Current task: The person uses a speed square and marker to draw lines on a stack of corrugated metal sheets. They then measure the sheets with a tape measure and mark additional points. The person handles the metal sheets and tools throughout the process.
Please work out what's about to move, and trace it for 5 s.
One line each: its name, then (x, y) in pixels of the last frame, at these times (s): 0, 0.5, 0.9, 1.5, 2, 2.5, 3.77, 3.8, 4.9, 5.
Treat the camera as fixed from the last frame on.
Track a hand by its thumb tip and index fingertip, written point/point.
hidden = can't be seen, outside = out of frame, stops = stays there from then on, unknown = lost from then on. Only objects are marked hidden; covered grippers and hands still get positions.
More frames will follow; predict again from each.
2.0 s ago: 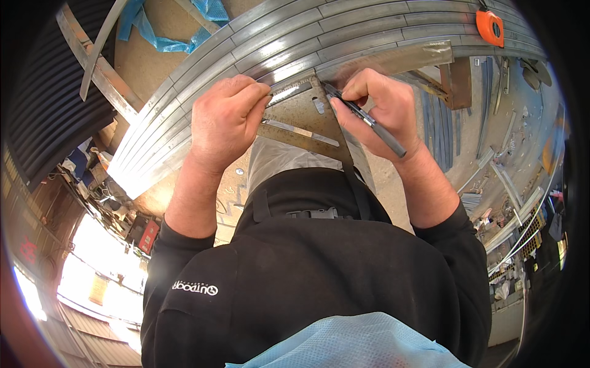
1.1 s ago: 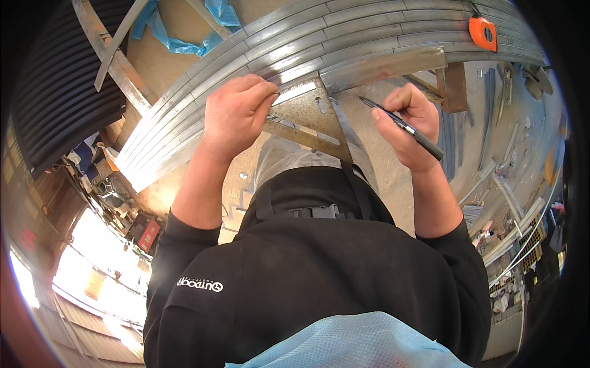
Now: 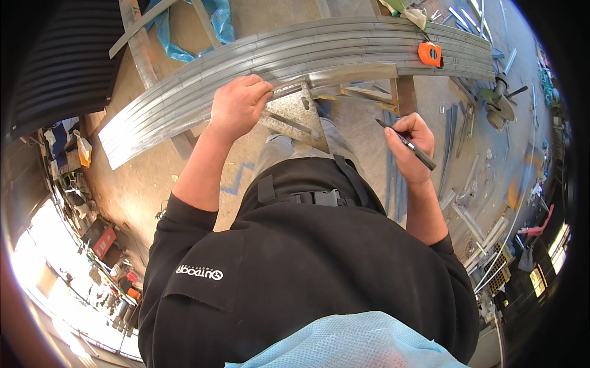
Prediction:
metal speed square: (296, 113) (336, 98) (338, 98) (339, 99) (339, 99) (340, 100) (339, 99) (339, 99) (229, 167) (233, 177)
black marker pen: (407, 144) (423, 128) (415, 115) (400, 98) (390, 92) (387, 90) (382, 93) (382, 93) (406, 122) (401, 118)
left hand: (267, 94)/(268, 90) (313, 77)/(313, 73) (316, 73)/(316, 69) (318, 73)/(316, 70) (317, 74)/(316, 70) (315, 74)/(317, 69) (315, 73)/(316, 69) (314, 73)/(315, 69) (225, 168)/(228, 164) (229, 178)/(232, 174)
right hand: (387, 129)/(399, 134) (402, 114)/(413, 117) (395, 103)/(406, 107) (380, 88)/(390, 90) (371, 85)/(381, 85) (369, 83)/(378, 84) (366, 86)/(376, 86) (367, 87)/(377, 86) (390, 118)/(398, 118) (385, 117)/(394, 116)

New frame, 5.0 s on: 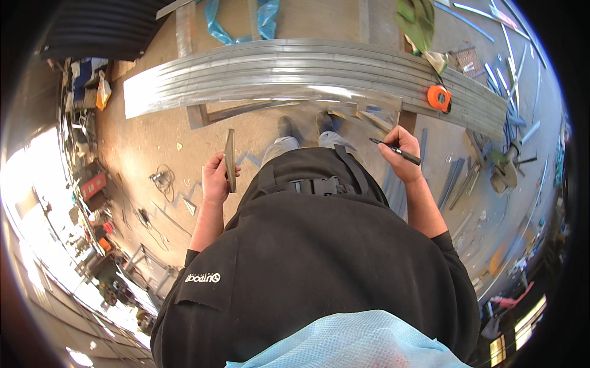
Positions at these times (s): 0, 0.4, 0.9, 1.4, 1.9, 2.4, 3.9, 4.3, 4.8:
metal speed square: (230, 159) (209, 171) (198, 172) (180, 154) (165, 149) (144, 126) (148, 121) stops
black marker pen: (395, 150) (356, 128) (295, 135) (303, 133) (297, 128) (203, 142) (160, 116) stops
left hand: (225, 158)/(229, 155) (212, 174)/(214, 171) (185, 167)/(189, 165) (161, 147)/(161, 146) (148, 144)/(147, 142) (135, 111)/(134, 110) (142, 107)/(141, 105) stops
right hand: (380, 145)/(389, 146) (338, 127)/(348, 125) (279, 134)/(287, 132) (288, 130)/(295, 129) (284, 124)/(290, 124) (198, 139)/(201, 137) (155, 113)/(157, 112) stops

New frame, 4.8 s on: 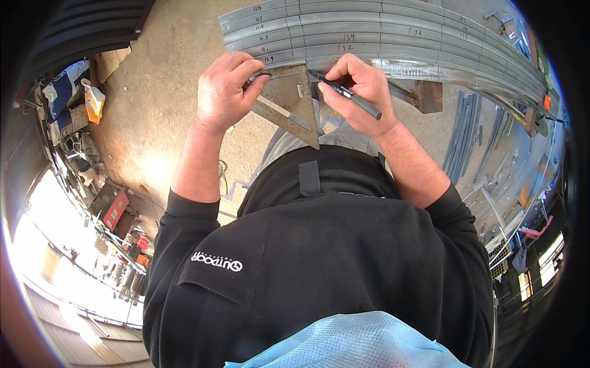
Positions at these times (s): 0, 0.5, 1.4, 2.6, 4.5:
metal speed square: (289, 99) (290, 99) (289, 99) (345, 94) hidden
black marker pen: (345, 93) (343, 94) (368, 100) (416, 99) (399, 98)
left hand: (263, 77)/(260, 68) (263, 77)/(260, 67) (260, 73)/(260, 68) (322, 60)/(321, 57) unknown
right hand: (326, 86)/(336, 86) (324, 86)/(334, 87) (344, 91)/(358, 92) (395, 88)/(406, 90) (382, 86)/(394, 87)

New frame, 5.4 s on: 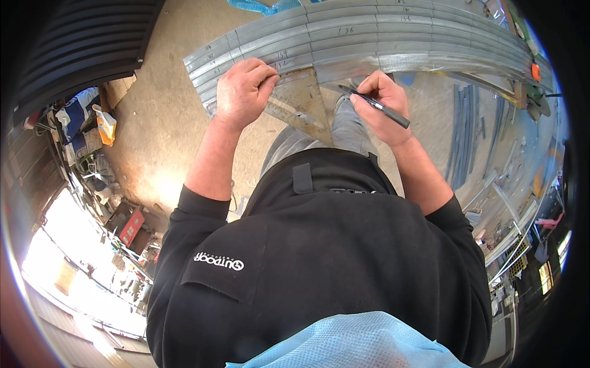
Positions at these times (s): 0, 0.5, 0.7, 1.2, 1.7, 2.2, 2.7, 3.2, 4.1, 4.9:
metal speed square: (300, 103) (302, 103) (303, 103) (303, 103) (300, 101) (345, 92) (351, 91) (349, 92) stops
black marker pen: (374, 104) (347, 99) (344, 100) (343, 103) (371, 114) (421, 126) (423, 120) (414, 106) (395, 92) (428, 112)
left hand: (275, 78)/(273, 74) (276, 78)/(275, 76) (278, 78)/(274, 75) (278, 78)/(274, 74) (272, 76)/(270, 73) (320, 64)/(318, 63) (327, 64)/(324, 61) (324, 64)/(323, 61) stops
right hand: (354, 97)/(365, 98) (328, 89)/(339, 87) (328, 90)/(338, 87) (327, 91)/(337, 89) (354, 102)/(364, 101) (405, 112)/(414, 112) (406, 105)/(416, 105) (395, 91)/(404, 91) (378, 81)/(388, 81) (411, 98)/(420, 99)

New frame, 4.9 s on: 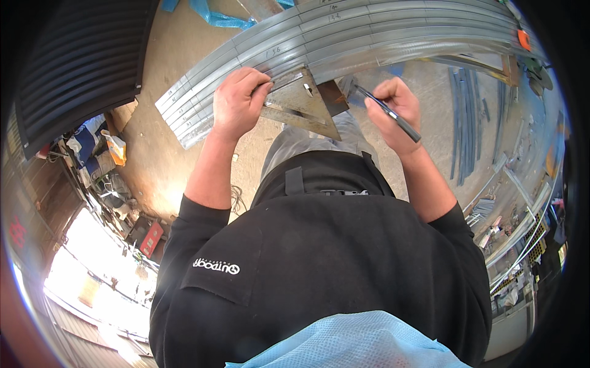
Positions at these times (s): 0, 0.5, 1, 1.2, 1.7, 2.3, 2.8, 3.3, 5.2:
metal speed square: (299, 104) (347, 89) (348, 88) (347, 87) (350, 90) (350, 90) (350, 90) (350, 90) (335, 120)
black marker pen: (388, 111) (423, 119) (421, 106) (414, 97) (401, 85) (398, 86) (399, 86) (398, 86) (436, 152)
left hand: (269, 85)/(267, 83) (316, 64)/(315, 63) (321, 64)/(319, 62) (319, 64)/(318, 61) (321, 65)/(319, 62) (321, 64)/(319, 62) (322, 66)/(319, 63) (322, 65)/(319, 63) (301, 97)/(299, 94)
right hand: (367, 100)/(377, 99) (406, 106)/(415, 107) (403, 93)/(412, 95) (396, 85)/(405, 86) (380, 74)/(391, 75) (380, 73)/(390, 75) (380, 74)/(390, 75) (378, 75)/(389, 76) (425, 140)/(431, 145)

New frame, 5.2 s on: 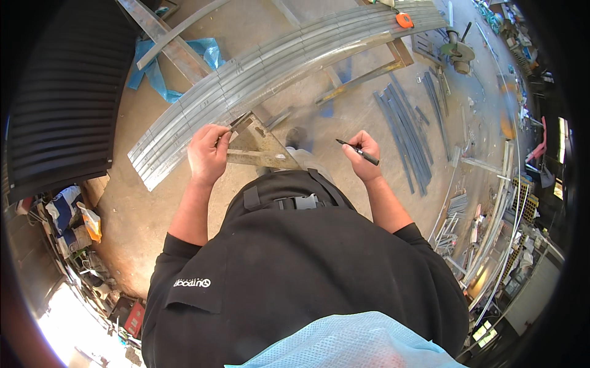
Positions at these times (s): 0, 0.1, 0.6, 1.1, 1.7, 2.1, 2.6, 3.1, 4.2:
metal speed square: (257, 146) (262, 141) (293, 104) (298, 101) stops
black marker pen: (358, 151) (362, 144) (378, 94) (362, 82) (335, 78) (331, 79) (330, 82) (330, 82) (329, 88)
left hand: (228, 134)/(226, 132) (234, 128)/(232, 127) (269, 91)/(268, 90) (273, 87)/(271, 86) stops
right hand: (345, 145)/(352, 147) (348, 137)/(355, 140) (362, 92)/(368, 92) (345, 82)/(351, 80) (319, 78)/(325, 75) (317, 79)/(322, 77) (315, 81)/(321, 76) stops

